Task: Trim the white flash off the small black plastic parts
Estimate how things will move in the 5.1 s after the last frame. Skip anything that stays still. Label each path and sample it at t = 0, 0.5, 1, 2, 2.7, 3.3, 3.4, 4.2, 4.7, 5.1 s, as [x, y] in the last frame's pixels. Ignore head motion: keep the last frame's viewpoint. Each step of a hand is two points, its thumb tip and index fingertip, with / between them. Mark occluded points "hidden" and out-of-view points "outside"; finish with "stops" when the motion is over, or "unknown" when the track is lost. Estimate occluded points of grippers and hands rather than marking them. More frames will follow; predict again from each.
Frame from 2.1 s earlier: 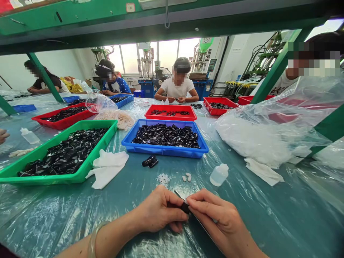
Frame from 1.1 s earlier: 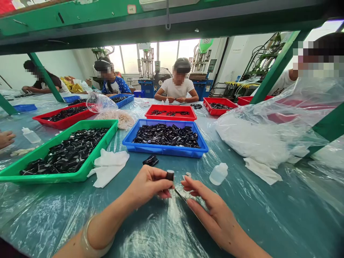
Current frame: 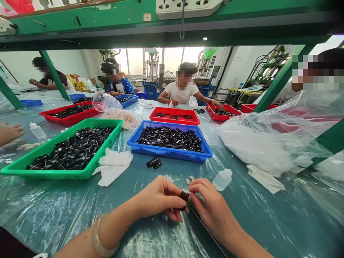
small black plastic part: [185, 196] [191, 211] [191, 211] [191, 209] [191, 206] [190, 203] [190, 204] [151, 156] hidden hidden
left hand: [189, 204]/[189, 209] [194, 220]/[188, 227] [191, 218]/[184, 226] [190, 217]/[185, 225] [197, 212]/[192, 219] [191, 198]/[198, 213] [190, 197]/[198, 215] [155, 153]/[154, 159] [114, 135]/[114, 132] [152, 166]/[152, 166]
right hand: [194, 190]/[191, 199] [204, 203]/[199, 215] [204, 205]/[197, 219] [201, 207]/[192, 214] [200, 205]/[188, 200] [191, 215]/[190, 190] [190, 215]/[190, 192] [187, 214]/[187, 186] [188, 215]/[185, 190] [189, 214]/[182, 196]

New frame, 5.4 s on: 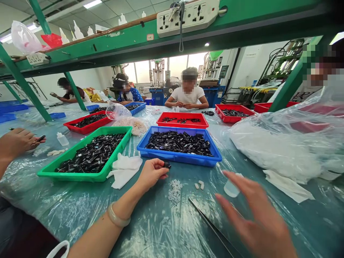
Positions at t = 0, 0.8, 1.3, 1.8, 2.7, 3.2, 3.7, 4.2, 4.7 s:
small black plastic part: [164, 166] [198, 203] [204, 217] [204, 219] [205, 221] [205, 220] [205, 223] [205, 223] [207, 226]
small translucent squeeze bottle: [233, 187] [228, 190] [218, 204] [216, 206] [220, 206] [221, 207] [221, 209] stops
left hand: [169, 169]/[166, 168] [203, 213]/[202, 210] [207, 230]/[209, 228] [207, 230]/[208, 231] [207, 234]/[210, 233] [206, 234]/[209, 232] [210, 238]/[209, 233] [208, 238]/[210, 234] [211, 241]/[210, 237]
right hand: [224, 196]/[226, 174] [226, 191]/[217, 178] [237, 197]/[211, 187] [229, 200]/[209, 193] [231, 206]/[211, 197] [232, 208]/[212, 199] [229, 203]/[211, 198] [232, 208]/[213, 201] [230, 205]/[211, 198]

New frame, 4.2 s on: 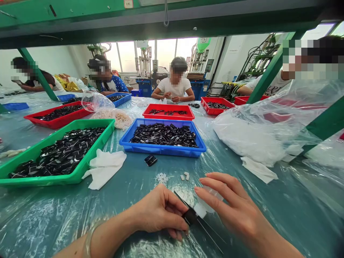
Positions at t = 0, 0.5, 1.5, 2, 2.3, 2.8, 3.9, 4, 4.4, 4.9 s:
small black plastic part: [190, 216] [191, 219] [191, 219] [189, 215] [190, 216] [189, 216] [188, 209] [184, 197] [158, 161] [155, 158]
small translucent squeeze bottle: [207, 202] [205, 201] [203, 201] [206, 201] [205, 201] [204, 200] [206, 196] [208, 188] [218, 173] [215, 174]
left hand: [192, 231]/[194, 225] [195, 234]/[194, 228] [193, 233]/[194, 229] [191, 228]/[193, 224] [191, 231]/[195, 225] [192, 229]/[196, 226] [193, 221]/[193, 217] [189, 208]/[190, 202] [164, 167]/[164, 162] [160, 163]/[160, 158]
right hand: [215, 198]/[198, 193] [213, 195]/[196, 190] [213, 196]/[196, 189] [215, 197]/[198, 191] [215, 192]/[196, 190] [213, 198]/[196, 190] [218, 187]/[198, 185] [214, 183]/[201, 175] [208, 175]/[209, 170] [206, 176]/[209, 168]

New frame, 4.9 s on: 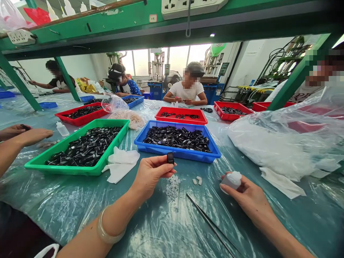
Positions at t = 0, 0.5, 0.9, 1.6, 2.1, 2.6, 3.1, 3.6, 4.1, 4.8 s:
small black plastic part: [170, 159] [163, 152] [164, 152] [173, 166] [181, 175] [193, 189] [198, 200] [201, 205] [198, 205] [176, 170]
small white plastic insert: [195, 181] [195, 181] [195, 181] [195, 181] [195, 181] [200, 185] [207, 190] [201, 197] hidden hidden
left hand: [176, 164]/[175, 160] [169, 157]/[168, 153] [169, 157]/[168, 154] [177, 168]/[176, 164] [186, 179]/[186, 175] [198, 193]/[199, 192] [204, 206]/[203, 204] [206, 213]/[208, 212] [203, 213]/[203, 216] [182, 175]/[181, 172]
right hand: [221, 182]/[223, 175] [220, 183]/[224, 174] [221, 182]/[226, 173] [221, 182]/[226, 172] [230, 188]/[231, 172] [201, 191]/[192, 192] [210, 191]/[202, 191] [206, 201]/[196, 195] [202, 202]/[192, 196] [179, 197]/[175, 203]

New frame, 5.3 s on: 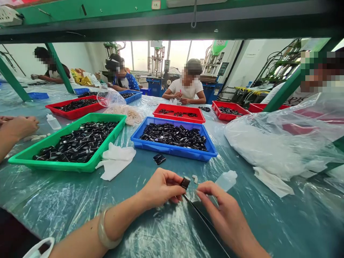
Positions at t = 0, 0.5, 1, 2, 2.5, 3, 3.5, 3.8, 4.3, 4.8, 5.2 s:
small black plastic part: [185, 184] [195, 205] [194, 204] [196, 202] [168, 163] hidden hidden hidden hidden hidden hidden
small black plastic part: [161, 161] [161, 161] [161, 161] [161, 161] [161, 161] [161, 161] [162, 160] [160, 161] [175, 167] [176, 168] [183, 185]
left hand: [189, 192]/[189, 189] [195, 215]/[199, 212] [194, 213]/[200, 214] [200, 213]/[199, 211] [173, 168]/[171, 166] [97, 126]/[100, 127] [162, 163]/[164, 161] [163, 164]/[165, 167] [179, 171]/[179, 169] [175, 164]/[180, 169] [187, 183]/[187, 187]
right hand: [199, 190]/[196, 199] [204, 195]/[202, 207] [204, 201]/[198, 203] [201, 202]/[196, 198] [196, 206]/[196, 183] [196, 208]/[191, 193] [195, 207]/[190, 194] [197, 206]/[190, 194] [230, 184]/[248, 161] [218, 184]/[222, 168] [215, 183]/[214, 172]

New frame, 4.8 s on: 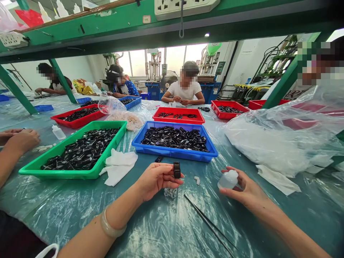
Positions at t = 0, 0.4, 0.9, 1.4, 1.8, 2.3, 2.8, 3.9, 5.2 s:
small black plastic part: [177, 171] [184, 186] [194, 209] [195, 213] [196, 214] [196, 215] [195, 213] [196, 215] [198, 216]
small translucent squeeze bottle: [228, 181] [225, 182] [215, 197] [214, 199] [215, 201] stops
left hand: [175, 166]/[181, 171] [188, 185]/[189, 189] [198, 214]/[199, 218] [200, 217]/[200, 221] [201, 218]/[201, 222] [201, 220]/[201, 224] [199, 218]/[199, 222] [199, 221]/[200, 222] [202, 222]/[201, 225]
right hand: [220, 184]/[224, 168] [217, 184]/[215, 172] [229, 193]/[206, 183] [227, 192]/[204, 186] [224, 194]/[205, 189] [224, 196]/[205, 191] [224, 200]/[205, 191] [224, 196]/[206, 194] [226, 195]/[206, 193]

